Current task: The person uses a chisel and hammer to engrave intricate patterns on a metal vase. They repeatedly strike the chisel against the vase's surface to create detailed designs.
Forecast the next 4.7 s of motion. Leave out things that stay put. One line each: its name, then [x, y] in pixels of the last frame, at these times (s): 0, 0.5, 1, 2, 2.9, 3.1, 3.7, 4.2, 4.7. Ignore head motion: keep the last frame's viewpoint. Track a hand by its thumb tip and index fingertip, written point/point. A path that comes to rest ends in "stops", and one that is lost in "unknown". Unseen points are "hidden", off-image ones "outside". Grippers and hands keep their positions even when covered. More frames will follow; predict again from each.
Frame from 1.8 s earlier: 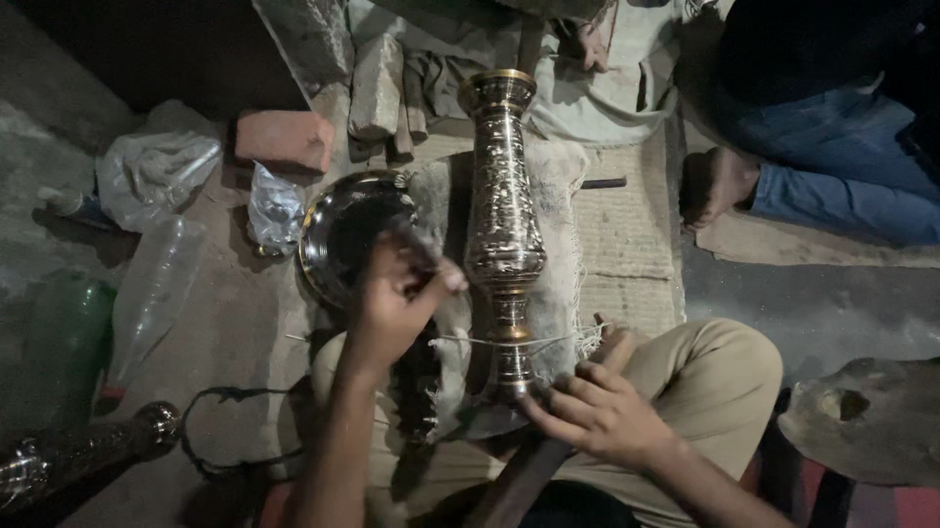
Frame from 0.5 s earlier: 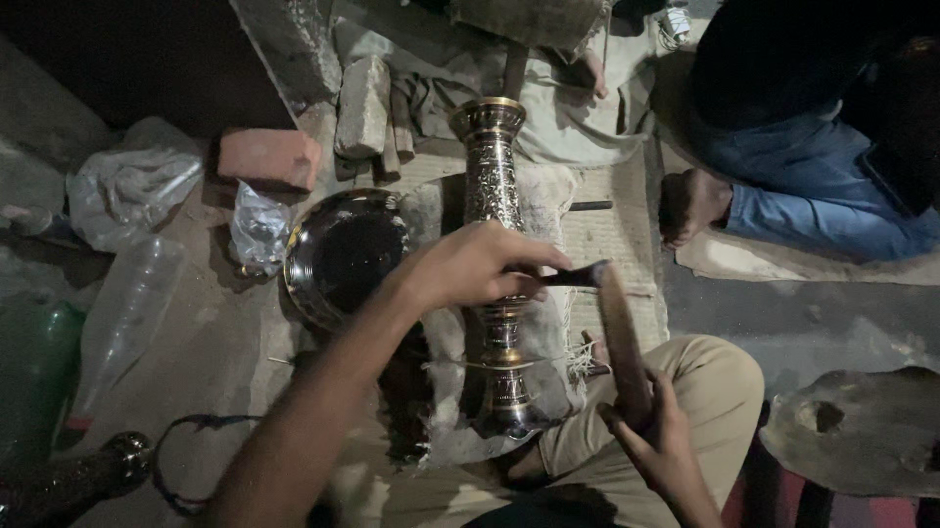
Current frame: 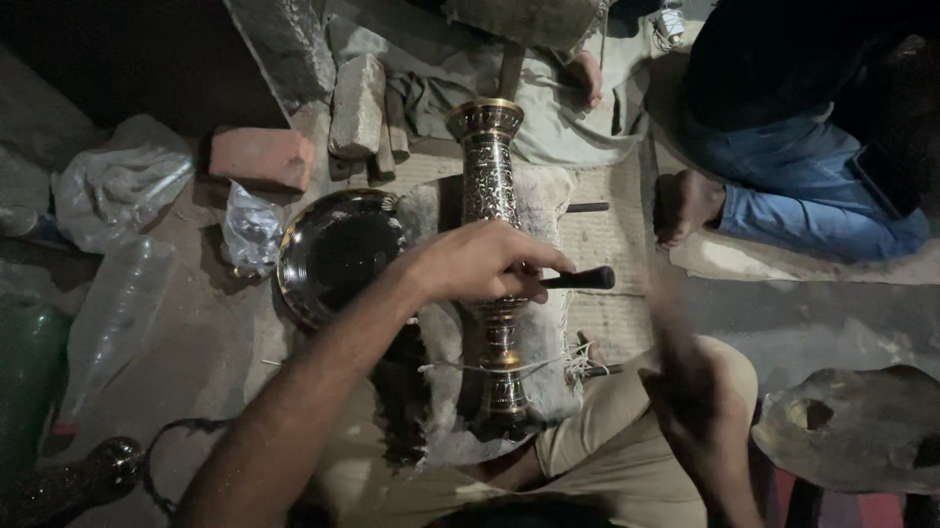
dark metal chisel: [576, 280] [575, 280] [574, 278] [586, 283] [584, 284] [581, 274] [536, 283] [541, 287] [546, 292]
wooden hammer stick: [676, 345] [713, 348] [661, 339] [663, 359] [666, 368] [670, 343] [605, 342] [708, 340] [668, 336]
left hand: [527, 290]/[572, 267] [529, 290]/[570, 266] [529, 291]/[567, 270] [544, 301]/[577, 275] [540, 297]/[574, 274] [541, 293]/[576, 272] [520, 300]/[548, 265] [518, 300]/[547, 272] [516, 303]/[553, 279]
right hand: [650, 384]/[685, 359] [646, 377]/[691, 337] [652, 388]/[695, 352] [645, 439]/[664, 391] [636, 415]/[674, 378] [652, 411]/[690, 372] [621, 397]/[641, 348] [672, 375]/[701, 336] [687, 367]/[696, 335]

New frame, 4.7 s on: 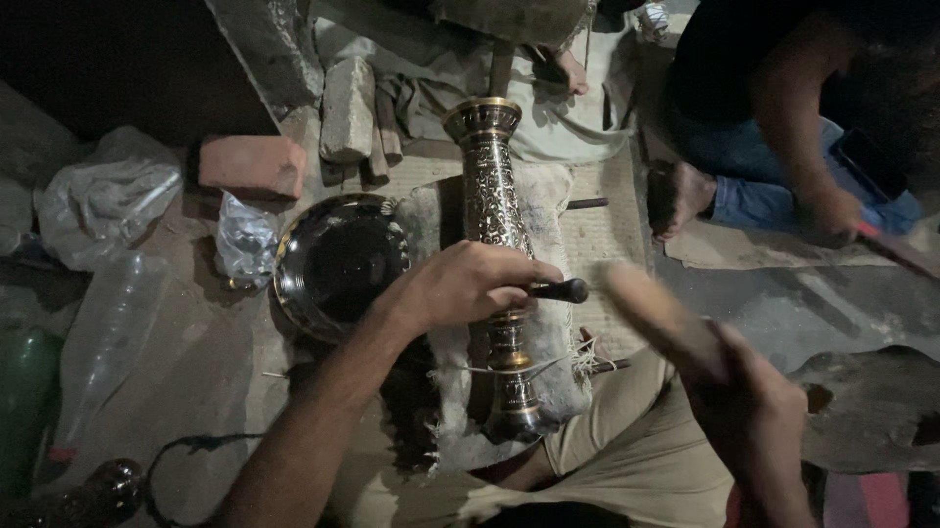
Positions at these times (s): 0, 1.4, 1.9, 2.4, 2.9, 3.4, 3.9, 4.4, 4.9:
dark metal chisel: [554, 292] [562, 273] [568, 274] [568, 277] [570, 279] [576, 278] [582, 274] [595, 278] [530, 264]
wooden hammer stick: [676, 330] [697, 326] [778, 300] [661, 309] [729, 315] [713, 318] [672, 316] [736, 339] [646, 401]
left hand: [524, 305]/[560, 279] [543, 293]/[573, 266] [549, 298]/[570, 256] [542, 295]/[568, 264] [540, 298]/[570, 266] [544, 299]/[583, 270] [537, 288]/[583, 266] [552, 295]/[591, 271] [530, 297]/[548, 246]
right hand: [697, 361]/[703, 328] [715, 370]/[742, 331] [672, 345]/[701, 319] [685, 351]/[711, 315] [683, 348]/[711, 319] [683, 358]/[710, 331] [695, 365]/[722, 331] [681, 366]/[712, 340] [642, 440]/[640, 390]

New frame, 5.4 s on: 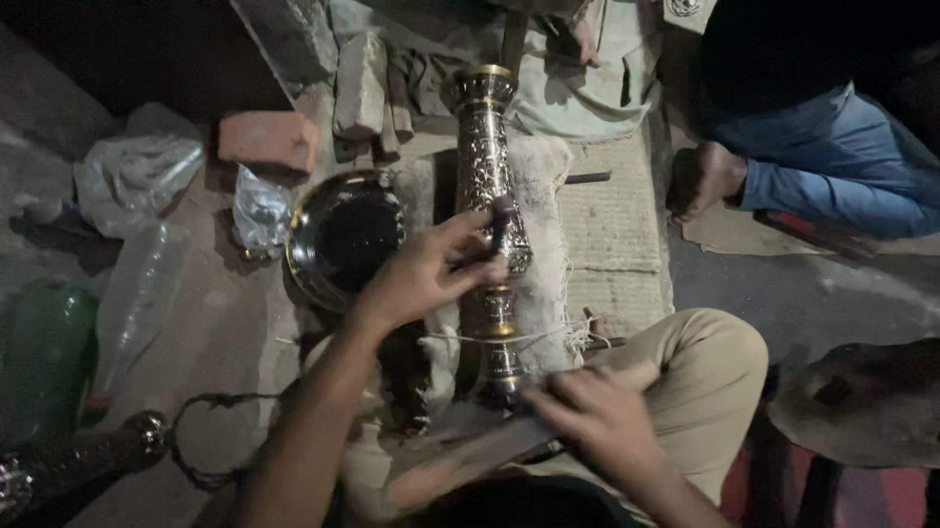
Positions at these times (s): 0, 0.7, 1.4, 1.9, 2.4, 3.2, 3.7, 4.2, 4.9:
dark metal chisel: [499, 229] [551, 256] [554, 257] [555, 257] [559, 254] [565, 262] stops
wooden hammer stick: [514, 440] [657, 289] [666, 295] [751, 313] [727, 319] [757, 339] [697, 327] [726, 340] [671, 351]
left hand: [497, 272]/[497, 216] [527, 277]/[558, 240] [525, 278]/[560, 247] [526, 276]/[560, 242] [521, 273]/[559, 244] [522, 266]/[559, 248] [537, 280]/[572, 258] stops
right hand: [563, 423]/[536, 384] [663, 343]/[703, 307] [682, 340]/[719, 309] [688, 341]/[716, 315] [676, 339]/[716, 318] [707, 351]/[715, 320] [645, 380]/[696, 336] [647, 362]/[714, 322] [646, 366]/[688, 322]

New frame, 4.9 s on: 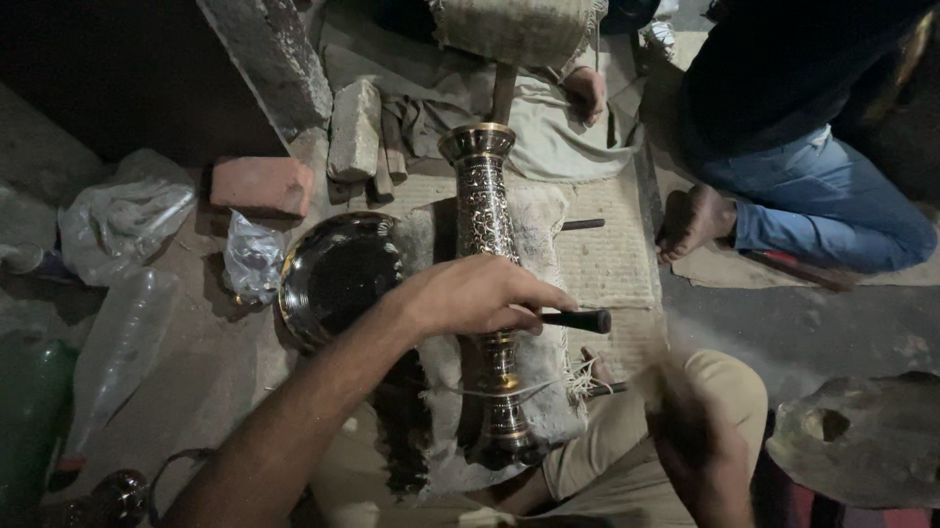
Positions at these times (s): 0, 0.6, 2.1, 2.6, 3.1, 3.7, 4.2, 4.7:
dark metal chisel: [574, 320] [573, 318] [580, 324] [578, 323] [582, 317] [488, 329] [492, 318] [496, 338]
wooden hammer stick: [676, 399] [654, 372] [685, 384] [650, 392] [704, 423] [617, 354] [612, 310] [603, 326]
left hand: [537, 332]/[571, 311] [536, 329]/[574, 308] [547, 336]/[575, 319] [544, 337]/[575, 317] [551, 329]/[579, 310] [494, 347]/[497, 328] [495, 348]/[499, 320] [498, 350]/[506, 325]
right hand: [651, 415]/[691, 370] [656, 415]/[695, 380] [629, 435]/[656, 390] [636, 437]/[662, 398] [653, 427]/[688, 380] [633, 417]/[650, 357] [660, 352]/[660, 282] [660, 363]/[634, 282]

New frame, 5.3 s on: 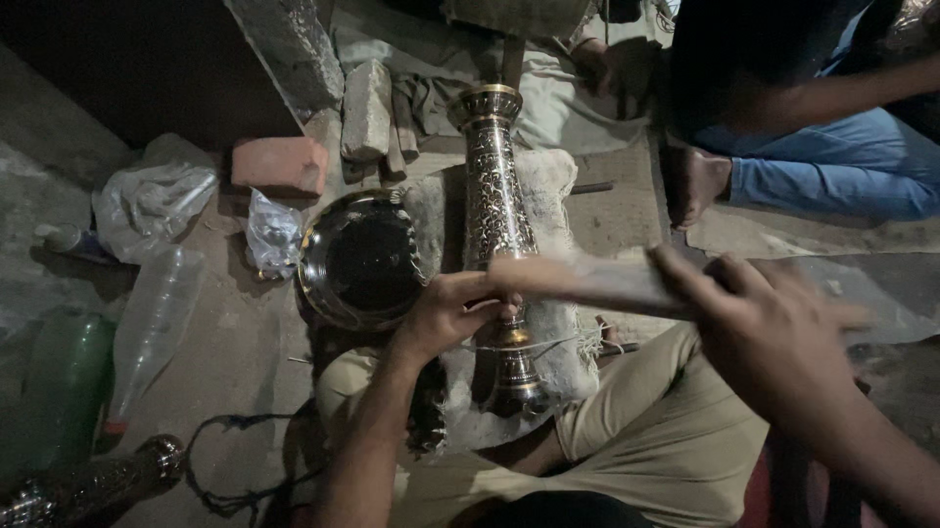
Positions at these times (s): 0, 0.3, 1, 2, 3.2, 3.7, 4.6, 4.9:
dark metal chisel: [510, 302] [506, 291] [524, 282] [518, 291] [550, 288] stops
wooden hammer stick: [632, 287] [638, 287] [708, 243] [636, 293] [632, 309] [656, 316] [677, 324] [625, 333]
left hand: [507, 312]/[514, 294] [510, 311]/[516, 293] [523, 311]/[525, 273] [512, 310]/[517, 283] [535, 312]/[546, 275] [535, 308]/[549, 270] [536, 309]/[553, 274] [533, 311]/[553, 278]
right hand: [697, 315]/[658, 244] [715, 326]/[683, 246] [672, 314]/[704, 259] [682, 330]/[681, 264] [638, 355]/[650, 307] [647, 362]/[660, 312] [650, 383]/[658, 329] [660, 391]/[672, 331]

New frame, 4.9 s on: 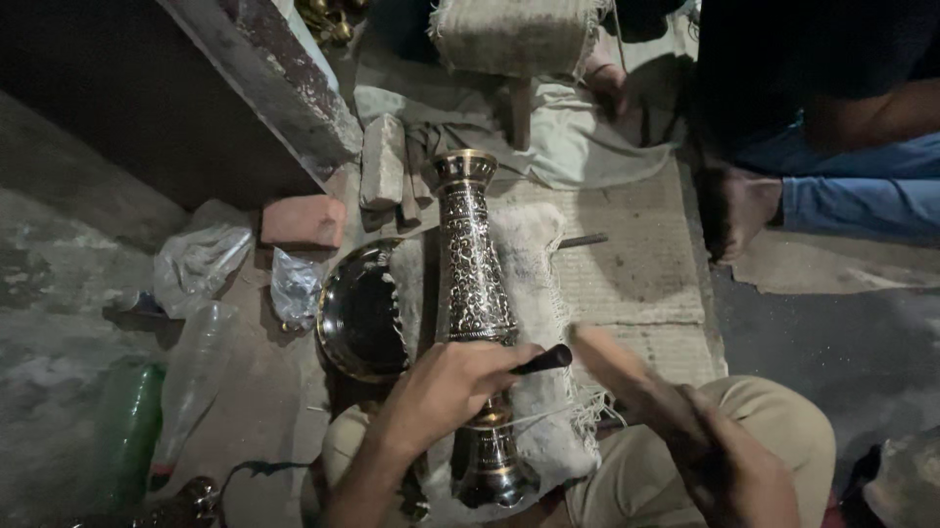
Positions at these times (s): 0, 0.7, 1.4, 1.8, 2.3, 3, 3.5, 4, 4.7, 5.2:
dark metal chisel: [540, 361] [548, 373] [303, 492] hidden hidden hidden hidden hidden hidden [383, 412]
wooden hammer stick: [646, 393] [736, 419] [826, 414] hidden hidden hidden hidden hidden [830, 514] [564, 502]
left hand: [516, 383]/[538, 346] [504, 394]/[543, 358] [325, 473]/[314, 454] [311, 488]/[306, 478] unknown
right hand: [689, 464]/[700, 395] [694, 494]/[699, 433] [794, 480]/[841, 417] outside/[833, 499] outside/[706, 488] [616, 512]/[669, 473] [608, 258]/[701, 185] [565, 105]/[606, 65] [558, 48]/[580, 52] [578, 474]/[554, 446]

